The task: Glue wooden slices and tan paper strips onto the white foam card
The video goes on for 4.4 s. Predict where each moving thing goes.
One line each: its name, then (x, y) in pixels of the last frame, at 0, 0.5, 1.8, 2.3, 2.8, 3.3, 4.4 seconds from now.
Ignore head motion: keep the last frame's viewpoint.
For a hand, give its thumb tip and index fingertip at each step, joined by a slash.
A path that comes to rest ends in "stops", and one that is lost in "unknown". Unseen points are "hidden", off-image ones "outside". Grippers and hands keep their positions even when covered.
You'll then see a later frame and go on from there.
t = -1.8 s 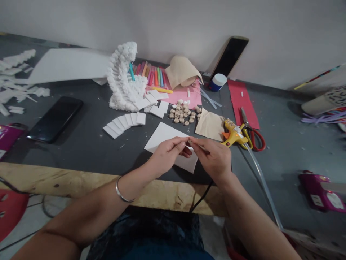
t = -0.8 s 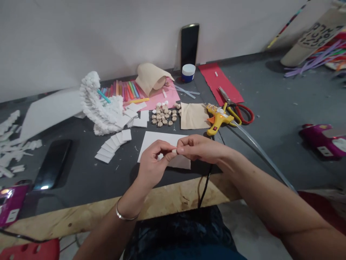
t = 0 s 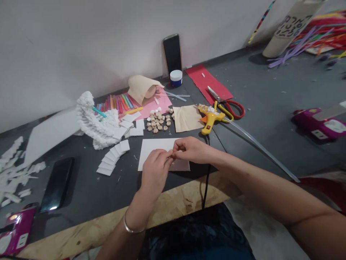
right hand: (173, 156)/(176, 156) (171, 157)/(167, 160) (172, 157)/(171, 160) (170, 158)/(173, 157) (172, 158)/(170, 160) (171, 156)/(174, 155) (173, 158)/(169, 159)

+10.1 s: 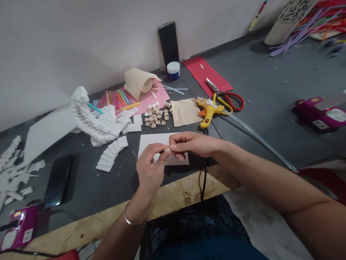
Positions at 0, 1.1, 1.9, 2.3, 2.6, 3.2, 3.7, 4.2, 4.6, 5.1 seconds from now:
small tan paper wad: (168, 149) (165, 148) (163, 146) (164, 146) (162, 145) (156, 143) (150, 142) (140, 146) (142, 145) (143, 146)
yellow hot glue gun: (210, 110) (210, 110) (210, 110) (210, 110) (210, 110) (207, 111) (215, 114) (177, 146) (177, 150) (180, 150)
left hand: (170, 150)/(169, 148) (164, 149)/(167, 150) (164, 148)/(164, 143) (167, 149)/(165, 143) (165, 147)/(163, 143) (157, 147)/(157, 141) (149, 145)/(151, 144) (142, 145)/(142, 143) (144, 145)/(145, 144) (145, 146)/(146, 145)
right hand: (169, 147)/(177, 153) (166, 150)/(164, 147) (166, 145)/(169, 145) (166, 145)/(170, 147) (165, 144)/(167, 145) (199, 118)/(215, 114) (202, 126)/(202, 119) (173, 153)/(174, 150) (174, 156)/(173, 152) (176, 155)/(177, 152)

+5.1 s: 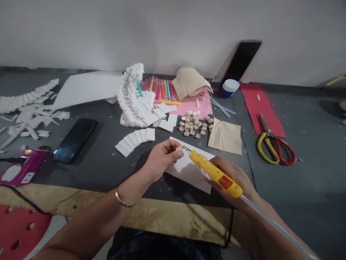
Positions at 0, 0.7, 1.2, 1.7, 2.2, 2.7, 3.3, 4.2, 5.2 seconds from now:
small tan paper wad: (180, 149) (179, 148) (180, 148) (179, 147) (180, 149) (188, 155) (190, 156) (191, 159) (192, 161)
yellow hot glue gun: (215, 173) (214, 173) (215, 173) (220, 169) (267, 143) (254, 151) (259, 158) stops
left hand: (186, 152)/(181, 148) (186, 151)/(181, 149) (186, 151)/(180, 148) (185, 149)/(180, 148) (186, 153)/(178, 148) (189, 162)/(183, 156) (192, 161)/(186, 160) (194, 163)/(187, 164) (196, 167)/(187, 162)
right hand: (206, 175)/(209, 173) (207, 174)/(211, 175) (206, 175)/(212, 174) (209, 171)/(215, 169) (248, 153)/(262, 149) (263, 164)/(265, 155) (204, 163)/(193, 158) (206, 167)/(195, 163) (211, 163)/(201, 161)

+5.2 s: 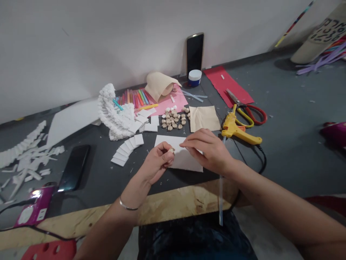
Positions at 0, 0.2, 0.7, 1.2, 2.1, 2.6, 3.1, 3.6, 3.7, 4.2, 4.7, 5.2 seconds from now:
small tan paper wad: (172, 150) (167, 158) (137, 181) (138, 180) (138, 178) (138, 177) (155, 178) (165, 176) (164, 175) (161, 165) (167, 125) hidden
left hand: (174, 153)/(171, 153) (172, 165)/(166, 159) (138, 184)/(137, 184) (140, 183)/(140, 184) (138, 179)/(140, 178) (139, 178)/(140, 177) (155, 179)/(155, 176) (168, 177)/(167, 174) (168, 175)/(167, 172) (163, 167)/(162, 161) (167, 127)/(169, 122) (173, 112)/(172, 116)
right hand: (188, 146)/(180, 147) (187, 146)/(180, 147) (185, 157)/(179, 158) (184, 158)/(178, 159) (185, 157)/(178, 158) (184, 158)/(178, 158) (182, 171)/(171, 170) (180, 177)/(167, 178) (179, 176)/(166, 177) (183, 155)/(177, 155) (175, 171)/(171, 158) (175, 169)/(172, 157)

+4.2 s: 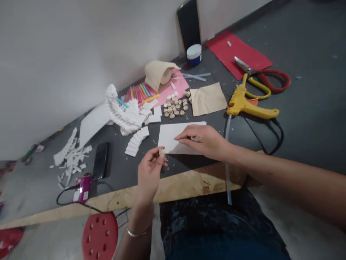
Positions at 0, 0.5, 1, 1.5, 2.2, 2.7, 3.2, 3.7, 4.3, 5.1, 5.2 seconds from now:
small tan paper wad: (162, 152) (165, 114) hidden hidden hidden hidden hidden hidden hidden hidden hidden
tan paper sheet: (208, 100) (208, 100) (208, 100) (208, 100) (208, 100) (202, 104) (184, 126) (179, 144) (185, 145) stops
left hand: (164, 154)/(163, 149) (165, 116)/(167, 111) (170, 100)/(169, 103) (126, 141)/(129, 148) (128, 157)/(119, 152) (119, 165)/(117, 158) (180, 156)/(176, 146) (172, 155)/(177, 152) (176, 158)/(181, 157) (173, 148)/(169, 142) (173, 148)/(169, 141)
right hand: (180, 140)/(175, 141) (178, 157)/(173, 145) (178, 154)/(174, 144) (181, 154)/(175, 149) (188, 126)/(184, 116) (197, 110)/(199, 107) (189, 126)/(188, 126) (198, 167)/(190, 152) (199, 154)/(197, 154) (200, 140)/(205, 134) (200, 140)/(205, 132)

